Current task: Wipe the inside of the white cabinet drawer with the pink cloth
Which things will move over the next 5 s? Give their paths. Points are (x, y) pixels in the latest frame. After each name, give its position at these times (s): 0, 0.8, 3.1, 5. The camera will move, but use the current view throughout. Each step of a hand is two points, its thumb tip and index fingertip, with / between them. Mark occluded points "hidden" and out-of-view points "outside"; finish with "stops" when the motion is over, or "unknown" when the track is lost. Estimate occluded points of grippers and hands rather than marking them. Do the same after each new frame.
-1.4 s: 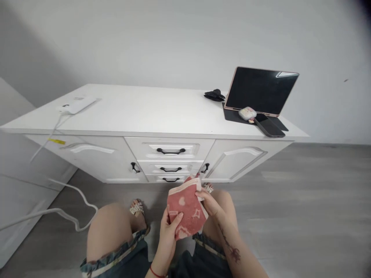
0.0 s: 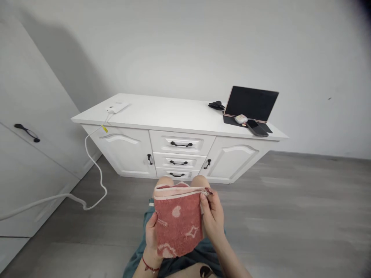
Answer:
pink patterned cloth: (179, 221) (183, 217) (177, 128) (193, 166)
white drawer with black handle: (181, 143) (181, 143) (180, 165) (178, 168)
left hand: (158, 212)/(170, 209) (164, 199)/(174, 197) (175, 174)/(172, 175) (175, 178)/(171, 182)
right hand: (203, 195)/(199, 192) (195, 180)/(189, 179) (180, 136)/(176, 135) (192, 168)/(188, 169)

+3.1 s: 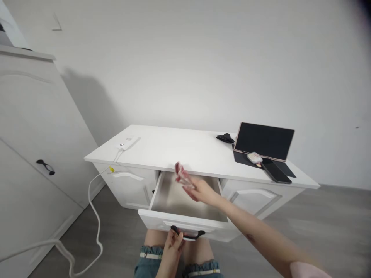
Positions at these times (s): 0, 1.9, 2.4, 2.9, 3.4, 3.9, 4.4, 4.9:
pink patterned cloth: (184, 178) (203, 215) (199, 185) (205, 220) (209, 187) (193, 198) (154, 193) (183, 202)
white drawer with black handle: (188, 216) (185, 220) (186, 220) (186, 221) (187, 204) (190, 194) (191, 198) (191, 194)
left hand: (182, 232)/(178, 230) (181, 241)/(177, 241) (180, 240)/(177, 243) (180, 239)/(177, 240) (183, 215)/(180, 215) (184, 207)/(181, 204) (183, 212)/(185, 211) (184, 229)/(180, 221)
right hand: (187, 190)/(183, 186) (202, 219)/(197, 219) (194, 179)/(192, 184) (208, 229)/(204, 228) (228, 195)/(214, 190) (202, 206)/(193, 200) (161, 206)/(150, 201) (188, 211)/(179, 206)

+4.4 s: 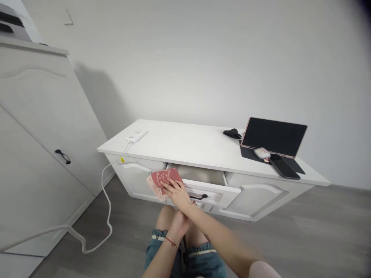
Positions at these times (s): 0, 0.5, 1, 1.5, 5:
pink patterned cloth: (162, 182) (189, 193) (221, 202) (172, 197) (219, 230)
left hand: (189, 201)/(192, 200) (190, 216)/(187, 209) (189, 199)/(185, 195) (168, 211)/(165, 210) (188, 225)/(188, 216)
right hand: (169, 195)/(159, 190) (194, 201)/(186, 196) (218, 209)/(219, 200) (178, 193)/(178, 192) (228, 224)/(224, 220)

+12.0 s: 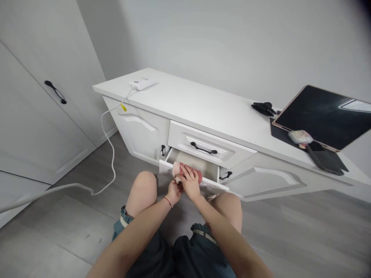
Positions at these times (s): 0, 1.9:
pink patterned cloth: (185, 172) (171, 172)
left hand: (177, 180)/(181, 180) (169, 184)/(170, 182)
right hand: (181, 180)/(177, 176) (176, 174)/(178, 171)

